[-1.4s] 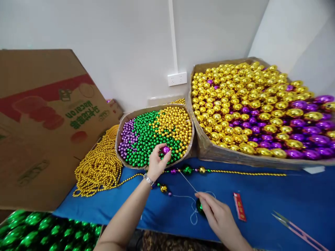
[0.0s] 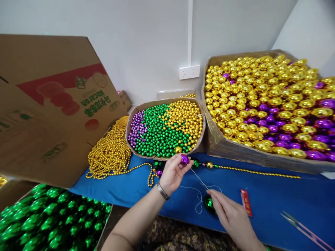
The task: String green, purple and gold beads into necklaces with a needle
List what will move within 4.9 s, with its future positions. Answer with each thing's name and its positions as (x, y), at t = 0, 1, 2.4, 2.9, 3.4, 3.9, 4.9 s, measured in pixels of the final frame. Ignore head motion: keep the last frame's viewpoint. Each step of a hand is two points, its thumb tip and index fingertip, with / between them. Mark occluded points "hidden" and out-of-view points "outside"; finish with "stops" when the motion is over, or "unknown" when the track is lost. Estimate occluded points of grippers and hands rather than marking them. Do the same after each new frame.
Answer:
long beading needle: (199, 178) (196, 171) (194, 174) (194, 169) (194, 171) (196, 172) (202, 174)
large purple bead: (184, 160) (206, 184) (203, 185) (204, 183) (204, 183) (203, 179) (207, 184)
small green bead: hidden hidden (185, 162) (197, 173) (197, 174) (195, 171) (204, 177)
large gold bead: (178, 150) (178, 150) (178, 150) (180, 148) (184, 159) (188, 163) (199, 169)
left hand: (181, 155)/(185, 155) (170, 152)/(168, 150) (184, 162)/(184, 159) (185, 150)/(183, 145) (185, 158)/(186, 152) (190, 165)/(188, 154) (141, 134)/(144, 130)
right hand: (214, 199)/(205, 191) (214, 197)/(208, 190) (213, 197)/(206, 190) (214, 195)/(207, 188) (215, 196)/(207, 189) (214, 194)/(206, 185) (212, 187)/(210, 178)

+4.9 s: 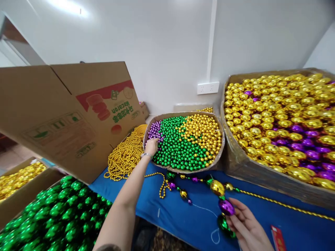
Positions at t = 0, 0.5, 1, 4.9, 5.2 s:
long beading needle: (220, 194) (214, 193) (211, 192) (323, 209) (274, 190)
large purple bead: (226, 207) (222, 207) (222, 205) (180, 189) (180, 189)
small green bead: (222, 198) (216, 197) (215, 195) (186, 189) (186, 189)
large gold bead: (217, 188) (211, 188) (208, 186) (192, 193) (192, 193)
small purple bead: hidden hidden (182, 156) (199, 200) (199, 200)
left hand: (157, 142)/(160, 139) (159, 142)/(163, 140) (179, 153)/(180, 153) (110, 209)/(108, 210) (118, 232)/(117, 226)
right hand: (232, 211)/(230, 200) (228, 210)/(226, 200) (228, 208)/(226, 199) (319, 223)/(309, 214) (267, 215)/(258, 205)

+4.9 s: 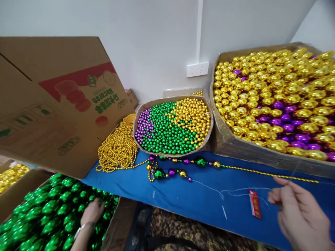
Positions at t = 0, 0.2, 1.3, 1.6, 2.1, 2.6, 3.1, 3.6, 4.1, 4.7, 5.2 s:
long beading needle: (293, 172) (254, 162) (196, 181) (195, 183) (202, 186) (202, 185) (203, 185) (203, 172) (205, 168) (206, 170) (209, 176)
large green bead: hidden hidden (178, 164) (181, 162) (193, 171) (193, 171) (194, 173) (211, 182) (213, 178) (213, 180) (216, 183)
small gold bead: hidden hidden hidden hidden hidden hidden hidden hidden (196, 153) (199, 160) (207, 170)
left hand: (106, 198)/(104, 199) (117, 216)/(116, 212) (173, 162)/(175, 155) (182, 165)/(178, 154) (195, 177)/(187, 162) (197, 180)/(184, 158) (199, 183)/(186, 160) (188, 139)/(191, 139) (195, 152)/(196, 150) (199, 158)/(200, 156) (210, 167)/(208, 168)
right hand: (289, 184)/(281, 177) (248, 184)/(240, 176) (213, 204)/(205, 195) (213, 206)/(204, 197) (213, 202)/(204, 195) (214, 201)/(206, 194) (214, 200)/(206, 193) (222, 199)/(216, 193) (224, 196)/(217, 188) (223, 194)/(216, 190) (227, 196)/(220, 191)

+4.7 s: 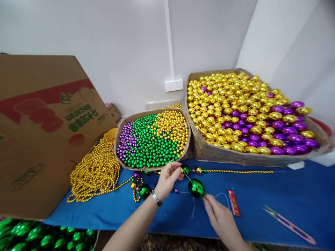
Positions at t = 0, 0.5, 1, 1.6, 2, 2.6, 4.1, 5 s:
long beading needle: (189, 179) (193, 184) (204, 174) hidden hidden hidden (188, 179) (189, 181)
large green bead: (196, 188) (199, 190) (202, 186) (213, 188) stops
small gold bead: (182, 170) (190, 179) hidden hidden hidden hidden hidden hidden
left hand: (181, 168)/(182, 166) (191, 176)/(191, 177) (200, 169)/(202, 169) (233, 123)/(239, 120) (235, 126)/(237, 124) (233, 120)/(240, 115) (169, 159)/(172, 156) (167, 159)/(173, 161)
right hand: (206, 200)/(201, 198) (210, 202)/(204, 198) (209, 187)/(204, 177) (217, 180)/(207, 180) unknown

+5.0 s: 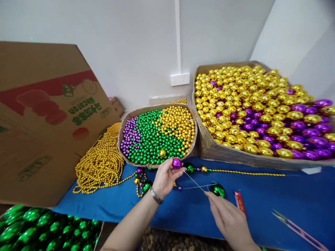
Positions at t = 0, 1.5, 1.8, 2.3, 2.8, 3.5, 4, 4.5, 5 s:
long beading needle: (194, 181) (192, 173) (193, 173) (192, 175) (191, 173) (190, 175) stops
large purple bead: (177, 163) (201, 184) (202, 183) (201, 184) (201, 185) (200, 187) (201, 186) (200, 187) (196, 185)
small green bead: hidden hidden (181, 157) (182, 161) (193, 176) (192, 178) stops
large gold bead: (162, 153) (162, 153) (162, 153) (162, 153) (163, 156) (177, 162) (179, 164) (179, 165) (183, 168)
left hand: (172, 158)/(178, 159) (180, 152)/(181, 152) (180, 156)/(182, 154) (182, 162)/(184, 159) (167, 156)/(168, 151) (179, 165)/(176, 155) (181, 168)/(182, 159) (181, 169)/(184, 160) (185, 171)/(179, 155)

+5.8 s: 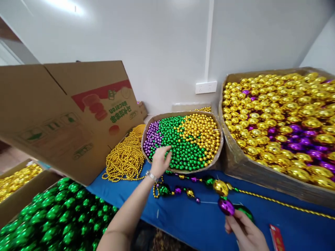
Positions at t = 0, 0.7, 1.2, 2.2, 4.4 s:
long beading needle: (223, 197) (204, 199) (209, 195) (221, 213) (277, 192)
large purple bead: (226, 206) (211, 209) (217, 207) (220, 212) (202, 201)
small green bead: (224, 198) (204, 199) (208, 195) hidden (209, 203)
large gold bead: (220, 188) (197, 190) (202, 186) (217, 204) (217, 207)
small purple bead: hidden (182, 162) (193, 172) hidden (230, 212)
left hand: (170, 154)/(172, 149) (179, 159)/(182, 157) (193, 173)/(195, 168) (214, 198)/(215, 197) (120, 224)/(120, 219)
right hand: (229, 215)/(226, 216) (220, 219)/(216, 216) (225, 218)/(221, 213) (235, 227)/(228, 214) (264, 216)/(259, 203)

